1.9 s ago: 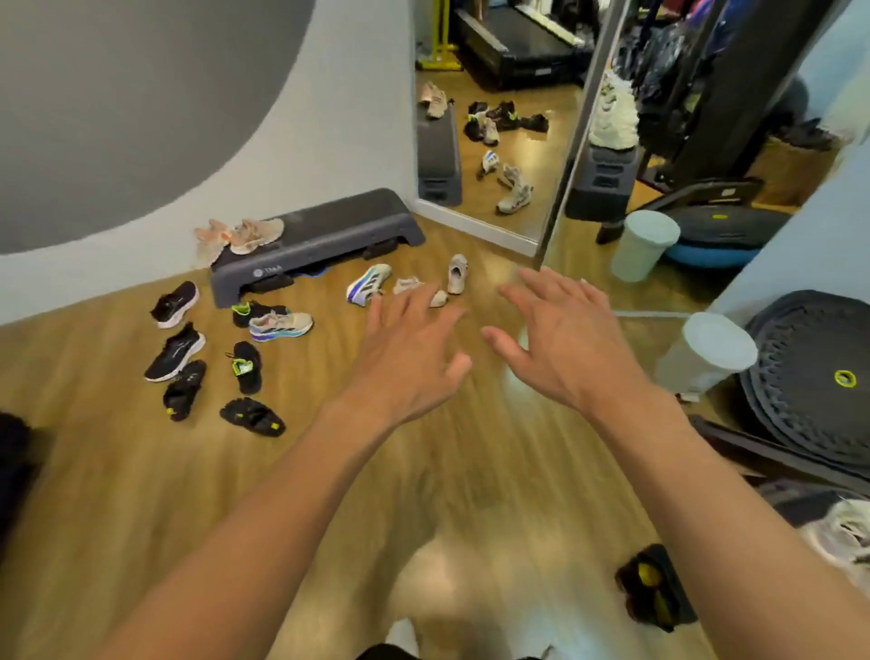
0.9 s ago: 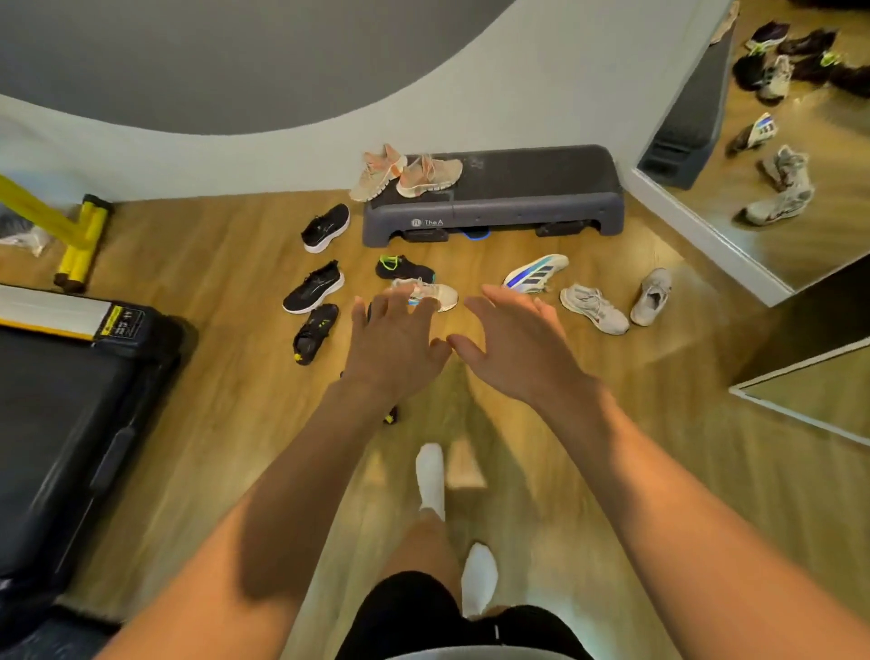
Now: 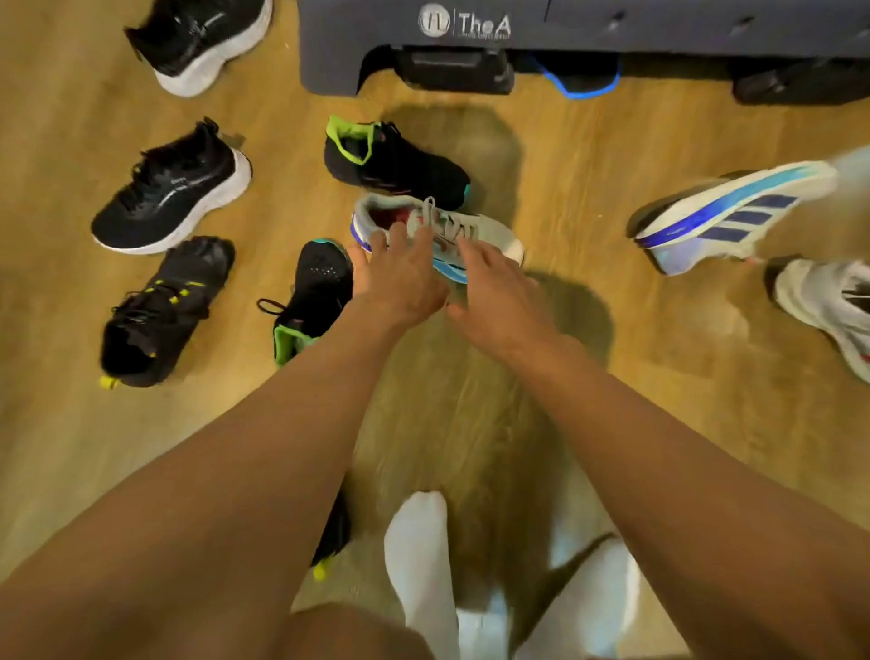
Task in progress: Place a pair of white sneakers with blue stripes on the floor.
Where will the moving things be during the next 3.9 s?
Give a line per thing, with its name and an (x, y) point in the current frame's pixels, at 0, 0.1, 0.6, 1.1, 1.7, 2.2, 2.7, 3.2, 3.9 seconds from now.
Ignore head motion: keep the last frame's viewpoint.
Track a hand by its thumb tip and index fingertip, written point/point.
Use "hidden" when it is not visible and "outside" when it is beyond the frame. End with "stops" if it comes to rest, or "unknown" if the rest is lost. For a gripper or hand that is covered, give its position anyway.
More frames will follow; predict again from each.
white sneaker with blue stripes: (439, 234) (439, 234) (448, 237) (526, 267) (571, 265) (573, 269) (562, 270) (567, 242) hidden
white sneaker with blue stripes: (731, 218) (731, 218) (731, 218) (731, 218) (728, 206) (710, 205) (665, 243) (631, 254) hidden
left hand: (434, 284)/(423, 231) (429, 273)/(418, 224) (443, 230)/(423, 222) (512, 210)/(508, 228) (610, 270)/(612, 249) (615, 270)/(611, 250) (582, 238)/(581, 223) (546, 305)/(546, 270) unknown
right hand: (448, 297)/(462, 232) (445, 287)/(454, 226) (450, 238)/(451, 204) (517, 211)/(521, 211) (690, 228)/(728, 238) (707, 224)/(716, 218) (684, 244)/(688, 243) (588, 310)/(603, 286) unknown

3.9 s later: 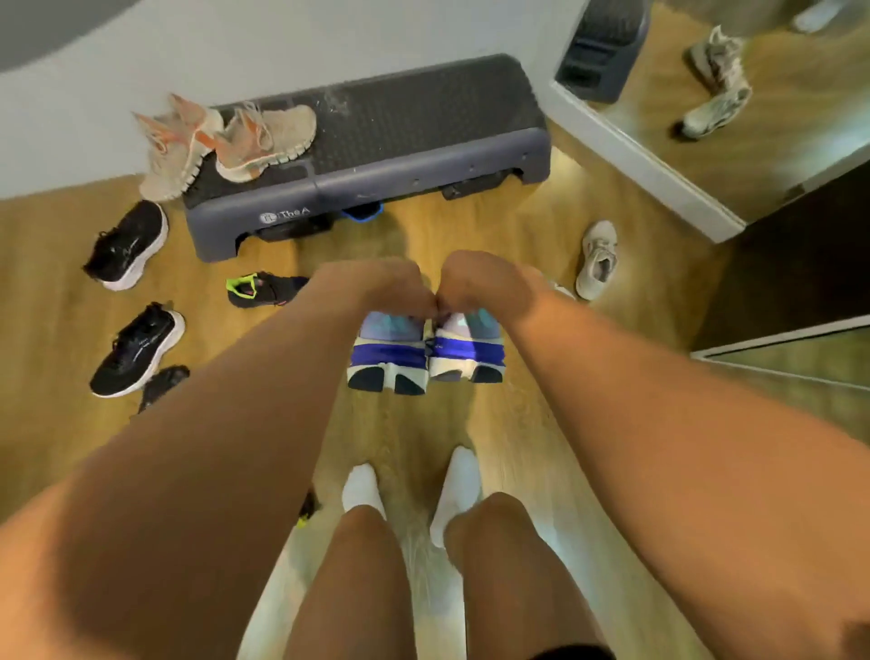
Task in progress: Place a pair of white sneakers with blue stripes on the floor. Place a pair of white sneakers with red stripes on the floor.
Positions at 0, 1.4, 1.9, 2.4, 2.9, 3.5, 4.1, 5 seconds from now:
white sneaker with blue stripes: (390, 347) hidden hidden outside outside outside outside outside
white sneaker with blue stripes: (466, 343) hidden hidden hidden outside outside outside outside

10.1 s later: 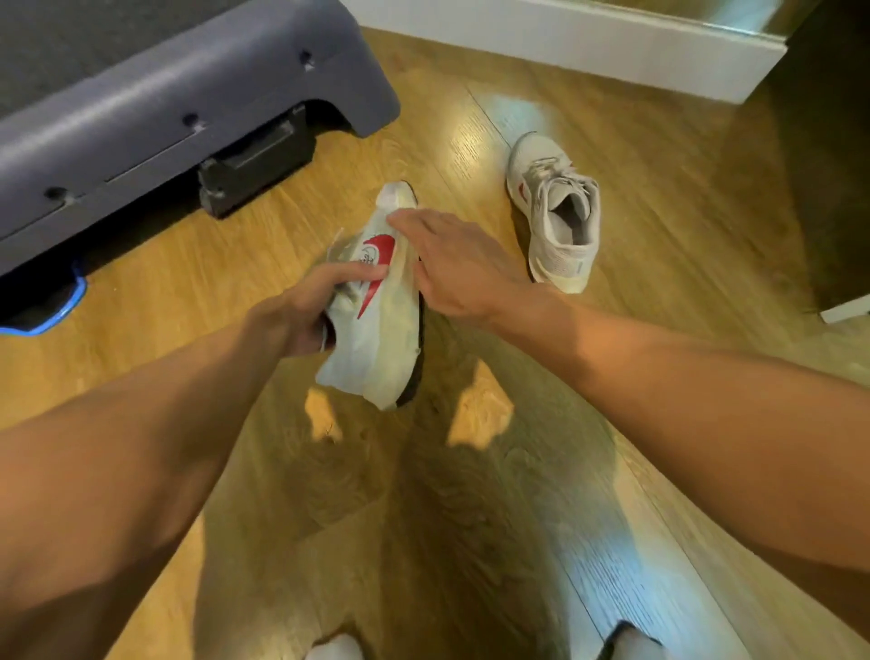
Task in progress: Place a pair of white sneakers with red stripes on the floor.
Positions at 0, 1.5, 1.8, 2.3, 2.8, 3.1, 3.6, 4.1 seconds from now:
white sneaker with red swoosh: (377, 299) (417, 290) (397, 271) (417, 319) (412, 320) (413, 321) (405, 317) hidden
white sneaker with red swoosh: (555, 211) (560, 241) (523, 289) (484, 298) (481, 302) (480, 304) (495, 310) hidden
left hand: (392, 279)/(396, 293) (432, 273)/(383, 241) (413, 259)/(361, 223) (433, 318)/(392, 281) (455, 344)/(414, 347) (418, 340)/(395, 338) (393, 368)/(372, 344) unknown
right hand: (412, 257)/(393, 206) (584, 247)/(563, 237) (522, 270)/(532, 241) (458, 310)/(515, 253) (506, 360)/(505, 369) (511, 358)/(504, 367) (522, 355)/(526, 357) unknown

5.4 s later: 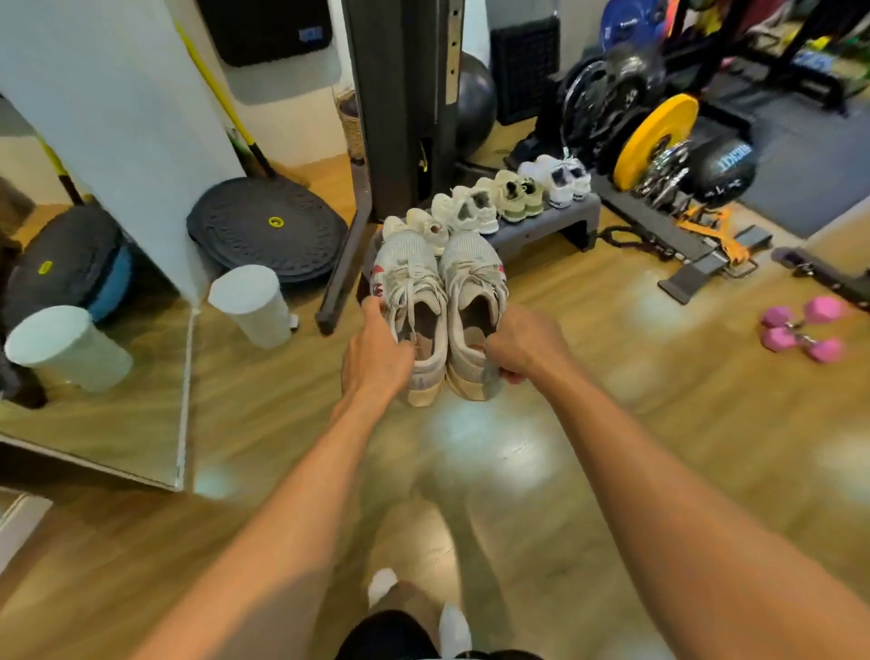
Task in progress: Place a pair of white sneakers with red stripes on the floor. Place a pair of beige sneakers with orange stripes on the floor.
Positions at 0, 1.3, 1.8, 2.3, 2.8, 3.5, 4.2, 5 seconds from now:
white sneaker with red swoosh: (411, 313) (611, 218) (579, 256) (535, 299) (524, 308) (537, 298) (696, 157) hidden
white sneaker with red swoosh: (473, 313) (643, 216) (600, 257) (549, 296) (539, 306) (550, 292) (704, 154) hidden
left hand: (399, 341)/(384, 299) (623, 218)/(607, 201) (590, 258)/(573, 256) (542, 307)/(530, 306) (530, 317)/(521, 314) (548, 306)/(533, 306) (642, 165)/(614, 160) outside
right hand: (484, 353)/(498, 362) (659, 213)/(674, 217) (617, 253)/(624, 256) (565, 297)/(568, 298) (550, 310)/(552, 309) (561, 295)/(553, 290) (662, 147)/(628, 130) outside

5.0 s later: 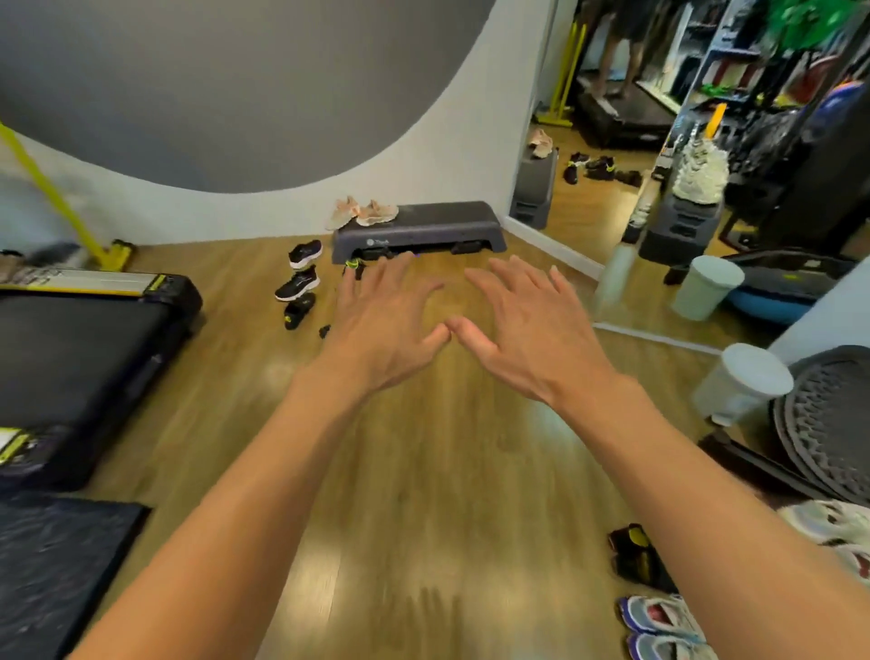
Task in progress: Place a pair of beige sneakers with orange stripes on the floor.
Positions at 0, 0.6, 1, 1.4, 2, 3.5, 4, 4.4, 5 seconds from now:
left hand: (447, 320)/(444, 276) (373, 209)/(371, 192) (381, 163)/(370, 148) (377, 122)/(368, 112) (375, 95)/(366, 89) (366, 202)/(360, 203) (364, 206)/(365, 210) (354, 195)/(345, 195) (361, 199)/(357, 211)
right hand: (452, 314)/(467, 271) (375, 197)/(383, 182) (384, 156)/(392, 145) (384, 118)/(390, 107) (378, 89)/(379, 83) (364, 202)/(369, 210) (379, 216)/(376, 219) (372, 211)/(373, 211) (381, 214)/(380, 215)

